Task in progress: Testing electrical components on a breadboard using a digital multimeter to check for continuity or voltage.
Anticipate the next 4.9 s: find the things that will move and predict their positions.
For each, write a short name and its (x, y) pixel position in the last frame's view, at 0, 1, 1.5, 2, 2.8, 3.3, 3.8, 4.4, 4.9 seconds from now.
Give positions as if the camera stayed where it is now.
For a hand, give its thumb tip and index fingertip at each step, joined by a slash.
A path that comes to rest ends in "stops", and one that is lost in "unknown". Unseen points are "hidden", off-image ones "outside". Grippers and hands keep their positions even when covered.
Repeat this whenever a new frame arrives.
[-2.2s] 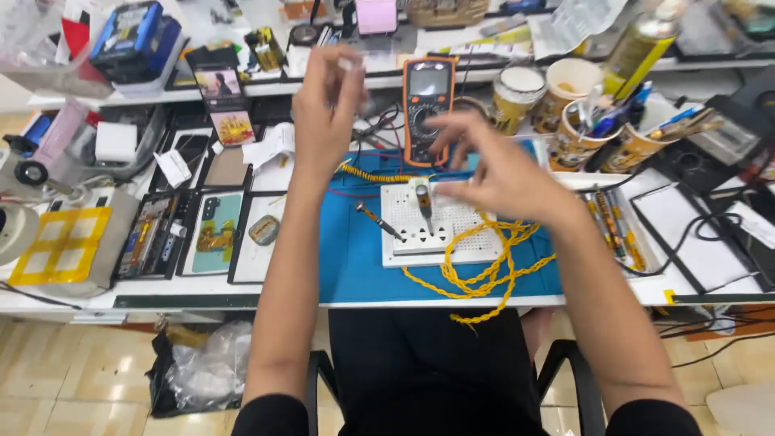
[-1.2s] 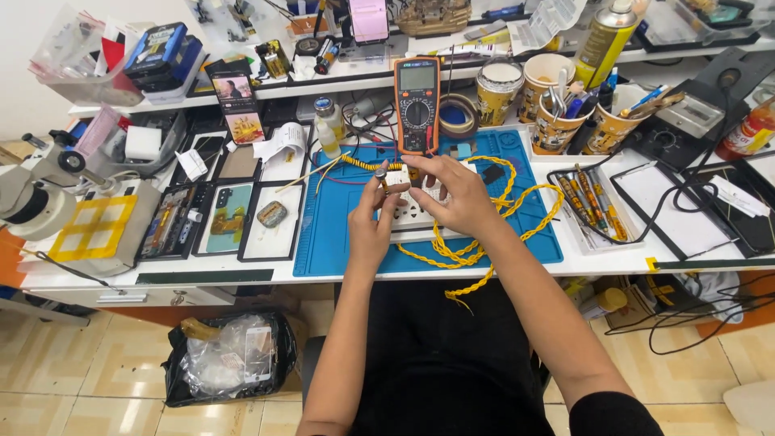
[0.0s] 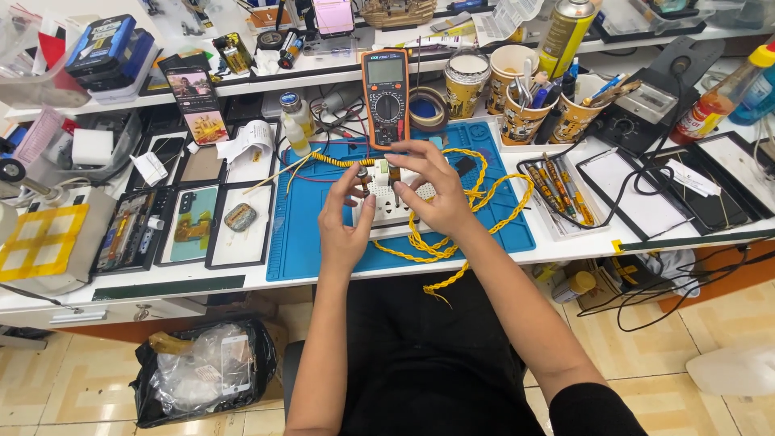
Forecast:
thin dark screwdriver with silver cap: (364, 183) (358, 184) (369, 190) (347, 181) (362, 200) (345, 178) (356, 186) (355, 179) (355, 179)
screwdriver with thick amber handle: (395, 177) (391, 173) (395, 170) (387, 179) (421, 157) (412, 161) (408, 156) (409, 164) (404, 172)
left hand: (372, 196)/(355, 164) (374, 196)/(322, 160) (383, 199)/(367, 164) (364, 195)/(318, 162) (375, 202)/(370, 179) (357, 179)/(341, 151) (362, 191)/(353, 164) (365, 190)/(352, 160) (364, 188)/(350, 156)
right hand: (395, 183)/(384, 155) (390, 189)/(384, 152) (393, 186)/(388, 154) (385, 191)/(377, 163) (416, 163)/(436, 130) (402, 169)/(415, 137) (404, 165)/(408, 133) (401, 174)/(404, 146) (394, 181)/(395, 157)

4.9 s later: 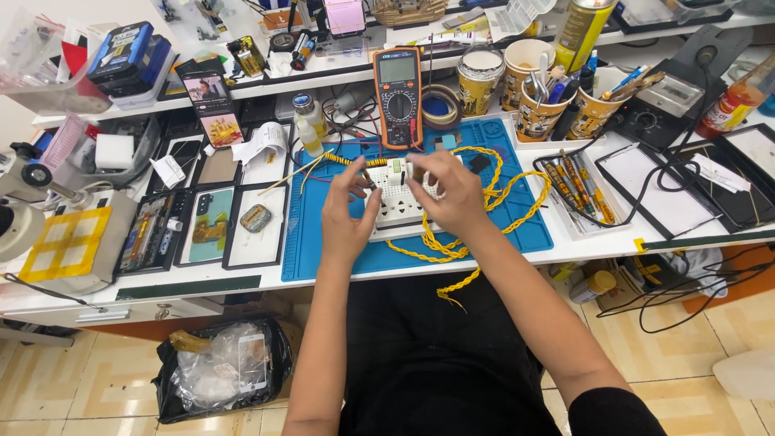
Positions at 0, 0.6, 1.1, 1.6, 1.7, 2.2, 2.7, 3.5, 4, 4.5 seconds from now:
thin dark screwdriver with silver cap: (368, 179) (374, 183) (384, 191) (388, 195) (397, 190) (390, 188) (363, 186) (367, 189) (381, 185) (371, 191)
screwdriver with thick amber handle: (418, 172) (411, 171) (418, 163) (423, 151) (426, 154) (426, 157) (427, 157) (413, 174) stops
left hand: (377, 188)/(363, 157) (382, 195)/(368, 161) (393, 206)/(382, 171) (396, 206)/(393, 172) (395, 205)/(392, 172) (393, 204)/(392, 183) (385, 197)/(353, 158) (385, 200)/(348, 157) (392, 205)/(363, 160) (390, 200)/(353, 155)
right hand: (407, 181)/(409, 157) (406, 176)/(402, 154) (412, 174)/(410, 142) (416, 168)/(419, 131) (421, 168)/(427, 133) (423, 170)/(427, 135) (422, 167)/(425, 135) (410, 182)/(403, 157) (406, 186)/(396, 163) (406, 184)/(397, 158)

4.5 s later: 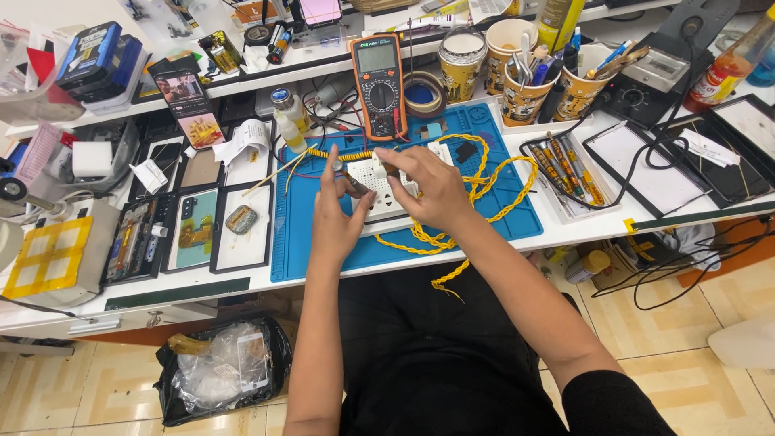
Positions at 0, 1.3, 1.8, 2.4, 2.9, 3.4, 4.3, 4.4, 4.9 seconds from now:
thin dark screwdriver with silver cap: (354, 185) (349, 183) (351, 181) (361, 180) (347, 174) (368, 182) (370, 187) (370, 188) (361, 182)
screwdriver with thick amber handle: (391, 170) (399, 156) (396, 163) (392, 171) (406, 148) (401, 158) (395, 162) (383, 182) (389, 173)
left hand: (375, 193)/(333, 149) (363, 188)/(347, 156) (364, 190)/(329, 152) (368, 190)/(348, 154) (362, 188)/(316, 151) (373, 195)/(353, 160) (374, 197)/(355, 162) (373, 197)/(348, 160) (369, 192)/(354, 158)
right hand: (389, 176)/(377, 151) (398, 168)/(392, 134) (393, 172)/(385, 141) (391, 177)/(376, 154) (403, 163)/(402, 126) (399, 169)/(392, 135) (391, 174)/(391, 133) (384, 192)/(377, 153) (386, 184)/(379, 148)

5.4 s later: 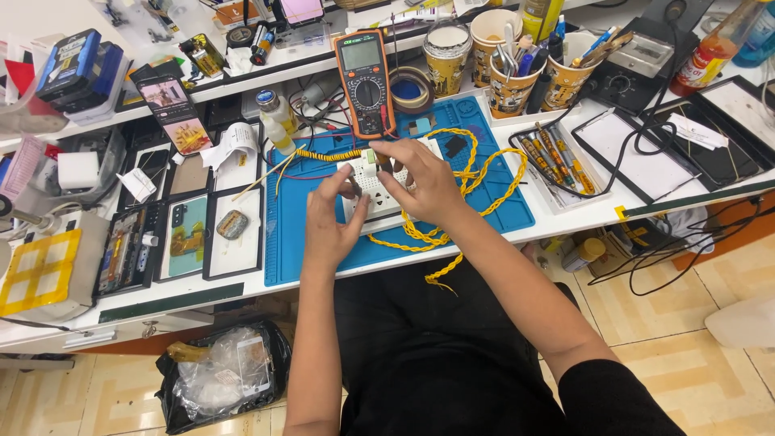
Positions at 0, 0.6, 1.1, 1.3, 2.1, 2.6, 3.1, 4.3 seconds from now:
left hand: (367, 198)/(347, 163) (348, 195)/(333, 165) (347, 194)/(330, 164) (359, 196)/(333, 160) (350, 193)/(333, 162) (355, 193)/(335, 160) (359, 196)/(335, 160) (359, 199)/(338, 164)

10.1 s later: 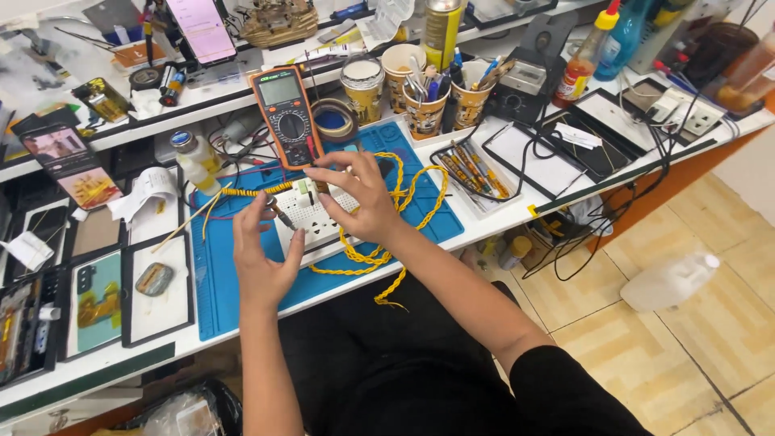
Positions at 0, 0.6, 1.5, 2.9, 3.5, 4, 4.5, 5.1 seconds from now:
thin dark screwdriver with silver cap: (281, 216) (283, 212) (286, 215) (281, 215) (284, 216) (287, 216) (269, 206) (292, 191)
screwdriver with thick amber handle: (321, 185) (319, 186) (313, 188) (322, 187) (320, 187) (318, 192) (316, 175) (327, 169)
left hand: (298, 229)/(259, 190) (296, 223)/(265, 187) (296, 225)/(275, 196) (293, 226)/(270, 196) (298, 229)/(276, 196) (304, 232)/(284, 195) (279, 211)/(260, 189) (277, 190)/(292, 168)
right hand: (318, 192)/(305, 169) (318, 194)/(306, 170) (317, 199)/(300, 175) (326, 193)/(310, 172) (325, 191)/(308, 171) (323, 196)/(304, 175) (320, 187)/(305, 154) (322, 181)/(320, 148)

